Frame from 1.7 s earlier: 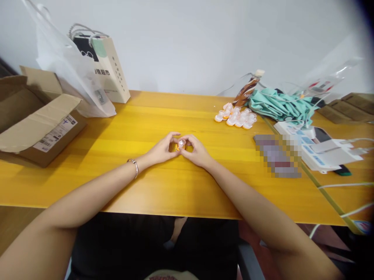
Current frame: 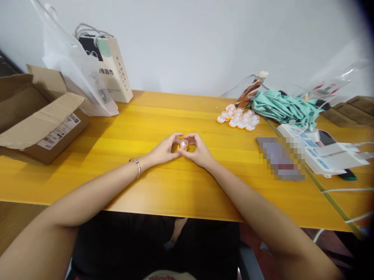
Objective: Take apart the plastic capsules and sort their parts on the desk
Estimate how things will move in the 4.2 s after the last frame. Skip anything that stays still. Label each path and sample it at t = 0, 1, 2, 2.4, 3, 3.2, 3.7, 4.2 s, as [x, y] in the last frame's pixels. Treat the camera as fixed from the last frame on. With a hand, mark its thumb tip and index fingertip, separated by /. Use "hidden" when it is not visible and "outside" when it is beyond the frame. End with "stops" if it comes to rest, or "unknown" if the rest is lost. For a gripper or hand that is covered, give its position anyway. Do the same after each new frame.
clear plastic dome cap: [183, 145] [208, 120] [207, 115] stops
orange plastic disc: [183, 149] [183, 149] [184, 150] [184, 153] [182, 156] [181, 152] [182, 162] [182, 162]
white perforated plastic piece: hidden [183, 146] [184, 145] [184, 149] [181, 150] [177, 140] [176, 141] [183, 145]
left hand: [182, 153]/[184, 136] [183, 154]/[184, 137] [182, 154]/[188, 140] [183, 152]/[189, 147] [181, 151]/[182, 151] [179, 143]/[178, 142] [179, 145]/[178, 139] [184, 150]/[183, 145]
right hand: [181, 150]/[184, 142] [203, 118]/[207, 117] [183, 152]/[180, 146] [180, 158]/[182, 149] [179, 160]/[180, 156] [178, 159]/[179, 151] [184, 170]/[177, 158] [185, 147]/[185, 145]

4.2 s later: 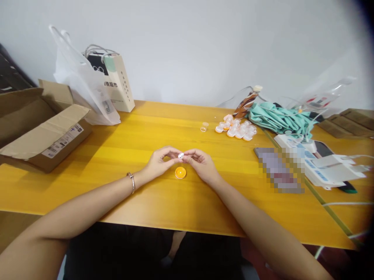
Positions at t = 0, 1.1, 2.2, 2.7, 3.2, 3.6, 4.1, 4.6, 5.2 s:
white perforated plastic piece: [181, 156] [182, 158] [184, 155] [183, 157] [203, 142] [199, 140] [194, 139] stops
left hand: [182, 160]/[181, 155] [180, 160]/[184, 154] [179, 159]/[181, 152] [181, 161]/[182, 155] [179, 156]/[178, 151] [179, 157]/[177, 151] [178, 155]/[177, 149] [177, 157]/[180, 151] [174, 153]/[178, 152]
right hand: [183, 158]/[183, 156] [184, 159]/[181, 156] [187, 153]/[184, 151] [184, 155]/[186, 157] [205, 140]/[205, 141] [202, 141]/[197, 141] [197, 143]/[193, 137] [179, 155]/[176, 155] [179, 154]/[179, 152]

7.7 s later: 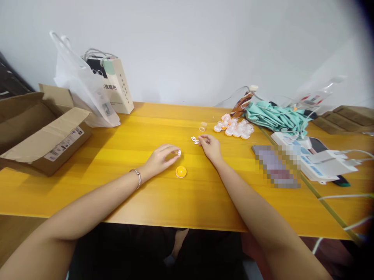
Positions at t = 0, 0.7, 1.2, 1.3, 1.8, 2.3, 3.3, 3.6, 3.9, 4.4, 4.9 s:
orange plastic disc: [181, 171] [181, 171] [181, 171] [181, 171] [181, 172] [181, 167] [173, 139] stops
small curved white plastic part: [179, 153] [216, 141] stops
left hand: [179, 156]/[181, 151] [178, 157]/[183, 149] [179, 160]/[185, 153] [180, 161]/[186, 156] [179, 180]/[184, 166] [179, 173]/[181, 167] [173, 144]/[174, 137] [181, 168]/[183, 166] [179, 164]/[181, 163] [180, 168]/[181, 167] [180, 167]/[177, 168]
right hand: [199, 136]/[200, 137] [214, 134]/[214, 135] [213, 138]/[215, 139] [213, 138]/[216, 140] [192, 155]/[196, 150] [181, 174]/[183, 167] [183, 172]/[183, 163] [181, 173]/[183, 163] [182, 171]/[181, 164] [178, 173]/[182, 165] [178, 170]/[185, 166]

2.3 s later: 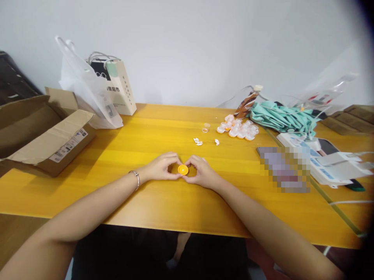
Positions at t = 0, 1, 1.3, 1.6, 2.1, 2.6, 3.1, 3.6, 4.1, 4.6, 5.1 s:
orange plastic disc: [183, 170] [174, 141] stops
tiny white gear: hidden hidden hidden hidden hidden hidden [163, 148] hidden hidden hidden [154, 149]
left hand: [181, 175]/[183, 168] [175, 146]/[176, 138] [183, 170]/[185, 168] [181, 166]/[183, 164] [182, 170]/[183, 169] [182, 169]/[179, 170] [161, 149]/[160, 152] [161, 146]/[161, 144] [177, 140]/[177, 130] [181, 141]/[179, 140] [180, 159]/[184, 160]

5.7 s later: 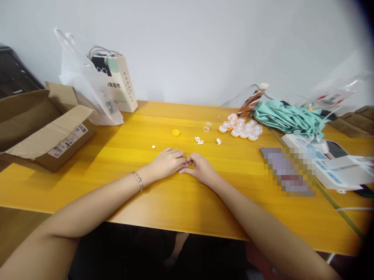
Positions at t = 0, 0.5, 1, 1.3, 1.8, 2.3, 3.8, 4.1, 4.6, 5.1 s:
tiny white gear: hidden hidden hidden [149, 139] [149, 146] stops
left hand: [187, 165]/[184, 165] [186, 163]/[183, 164] [185, 159]/[185, 160] [150, 140]/[149, 141] [149, 149]/[154, 146] [150, 147]/[154, 145] [181, 163]/[179, 164] [181, 163]/[180, 164] [183, 163]/[181, 162] [137, 144]/[138, 144]
right hand: [179, 171]/[187, 165] [179, 169]/[188, 165] [180, 168]/[187, 164] [180, 169]/[187, 164] [180, 169]/[188, 164] [181, 169]/[188, 164] [185, 167]/[187, 165] stops

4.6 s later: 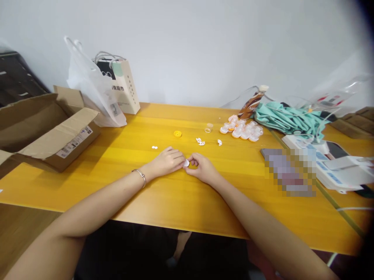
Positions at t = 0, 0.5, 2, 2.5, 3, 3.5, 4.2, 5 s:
large white plastic disc: [186, 163] [185, 163] [184, 157] [156, 134] stops
small white plastic wheel: hidden hidden [185, 163] [185, 163] [185, 163] [165, 148] [144, 132] [144, 132]
left hand: [185, 163]/[183, 163] [140, 146]/[141, 145] [183, 159]/[186, 156] [156, 136]/[157, 137] [179, 155]/[184, 151] [177, 150]/[179, 149] [145, 133]/[145, 131] [143, 131]/[144, 131]
right hand: [186, 168]/[188, 165] [186, 167]/[188, 163] [184, 172]/[188, 158] [185, 169]/[188, 159] [191, 161]/[192, 156] [197, 155]/[197, 151] [200, 150]/[200, 149] [222, 127]/[226, 120]

